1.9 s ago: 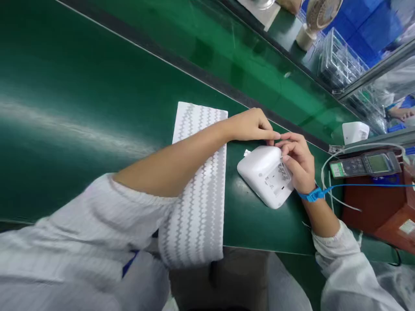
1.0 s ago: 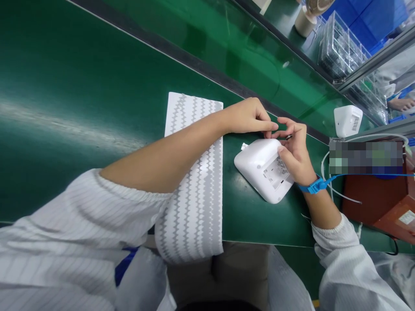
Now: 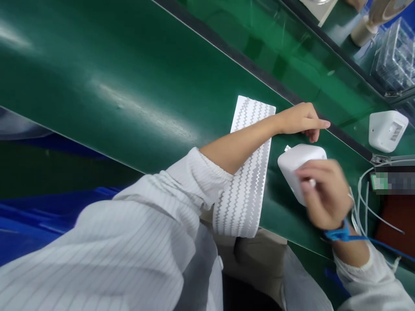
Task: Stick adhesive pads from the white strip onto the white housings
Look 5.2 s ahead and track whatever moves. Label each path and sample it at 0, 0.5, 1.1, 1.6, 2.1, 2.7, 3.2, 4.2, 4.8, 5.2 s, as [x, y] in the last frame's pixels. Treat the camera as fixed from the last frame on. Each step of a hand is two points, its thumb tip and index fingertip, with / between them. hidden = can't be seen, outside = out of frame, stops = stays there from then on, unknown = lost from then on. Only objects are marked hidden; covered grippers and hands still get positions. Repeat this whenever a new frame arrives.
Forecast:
left hand: [339, 131]/[316, 142] [342, 110]/[321, 131] [338, 117]/[319, 135] [338, 120]/[320, 136] [341, 124]/[324, 136] [335, 123]/[323, 139] [335, 124]/[323, 140] [332, 126]/[320, 139] stops
right hand: [300, 181]/[291, 172] [254, 182]/[251, 169] [261, 170]/[260, 166] [261, 170]/[260, 167] [264, 170]/[261, 168] [265, 170]/[260, 170] [267, 168]/[262, 167] [333, 192]/[330, 193] [330, 192]/[326, 193] [328, 193]/[327, 193]

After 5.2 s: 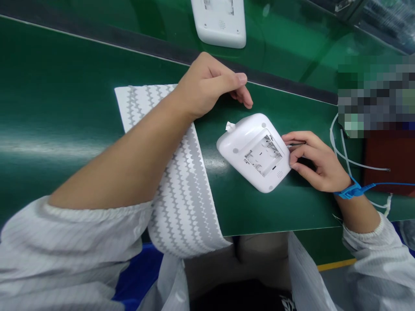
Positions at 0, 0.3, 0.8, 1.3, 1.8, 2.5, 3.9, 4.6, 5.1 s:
white plastic housing: [255, 152] [255, 151] [259, 153] [257, 154] [256, 153] [256, 155] [154, 50] outside [264, 5]
left hand: [252, 78]/[256, 102] [251, 77]/[256, 102] [251, 88]/[255, 104] [250, 98]/[239, 115] [257, 147]/[254, 124] [238, 171]/[257, 104] outside/[152, 12] [122, 6]/[187, 34] [244, 139]/[251, 133]
right hand: [289, 169]/[291, 168] [287, 170]/[296, 165] [286, 166]/[275, 140] [277, 158]/[265, 129] [276, 153]/[266, 130] [277, 122]/[264, 120] [185, 102]/[153, 44] [235, 12]/outside [243, 4]/[268, 11]

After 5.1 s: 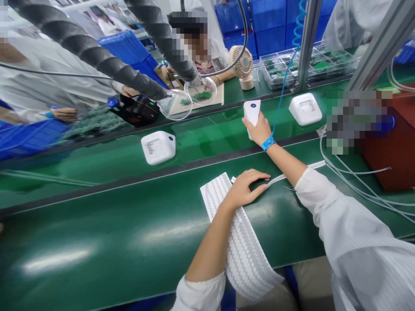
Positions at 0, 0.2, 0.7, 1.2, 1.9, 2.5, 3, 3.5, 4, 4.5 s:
white plastic housing: [252, 116] [247, 116] [235, 117] [136, 170] stops
white plastic housing: [305, 109] [305, 109] [305, 109] [305, 109] [305, 109] [252, 119] [247, 116] [221, 207] [215, 222] [232, 216]
narrow white backing strip: [280, 178] [280, 178] [280, 178] [280, 178] [290, 144] [287, 170] stops
left hand: [267, 185]/[270, 179] [269, 185]/[273, 184] [270, 186]/[274, 184] [209, 156]/[231, 155] [210, 150]/[230, 152] [206, 151]/[235, 151] [206, 150]/[234, 150] [237, 149]/[243, 144] [254, 157]/[260, 152] [263, 161]/[269, 157]
right hand: [242, 118]/[254, 111] [240, 118]/[248, 113] [227, 122]/[240, 112] [229, 162]/[228, 157] [301, 146]/[296, 143] [258, 131]/[276, 109] [259, 123]/[274, 95] [267, 183]/[268, 151] [246, 222]/[239, 223] [249, 218]/[246, 223]

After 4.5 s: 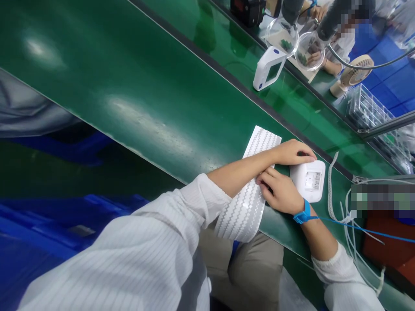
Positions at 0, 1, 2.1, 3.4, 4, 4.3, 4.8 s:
white plastic housing: [309, 180] [311, 180] [337, 175] [326, 177] [316, 178] [306, 178] [301, 179]
right hand: [263, 186]/[257, 187] [259, 186]/[255, 184] [303, 205]/[303, 204] [307, 202]/[307, 202] [306, 203]/[307, 189] [266, 192]/[262, 186] [264, 187]/[262, 185]

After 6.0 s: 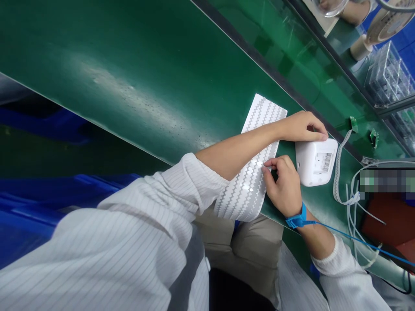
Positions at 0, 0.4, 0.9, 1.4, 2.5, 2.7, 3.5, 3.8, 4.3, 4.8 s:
white plastic housing: [316, 162] [316, 162] [316, 161] [316, 161] [317, 161] [316, 161] [315, 162] [311, 157] [304, 171] [305, 171]
left hand: [325, 141]/[326, 144] [325, 141]/[327, 144] [324, 141]/[326, 143] [324, 141]/[326, 143] [324, 141]/[327, 143] [324, 142]/[327, 143] [322, 142]/[327, 142] [320, 146]/[321, 145] [316, 148]/[311, 150] unknown
right hand: [266, 168]/[265, 169] [265, 169]/[265, 168] [265, 169]/[264, 169] [265, 169]/[264, 167] [266, 169]/[265, 169] [268, 169]/[266, 168] [265, 168]/[262, 170] [304, 172]/[302, 175] [304, 164]/[307, 165] [307, 163]/[306, 165]

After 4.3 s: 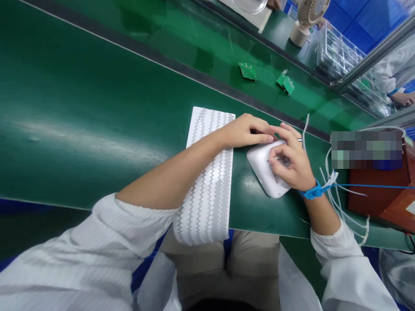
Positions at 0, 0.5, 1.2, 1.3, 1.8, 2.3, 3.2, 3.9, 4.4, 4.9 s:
white plastic housing: [268, 168] [268, 168] [269, 169] [268, 169] [274, 161] [278, 165] [278, 165] [278, 166] [278, 166] [275, 161]
right hand: [267, 161]/[269, 161] [267, 159]/[268, 161] [267, 156]/[273, 158] [267, 157]/[274, 160] [250, 180]/[245, 181] [230, 184]/[220, 184] [227, 182]/[223, 183] [226, 182]/[222, 182] [226, 182]/[222, 183] [247, 180]/[245, 184]

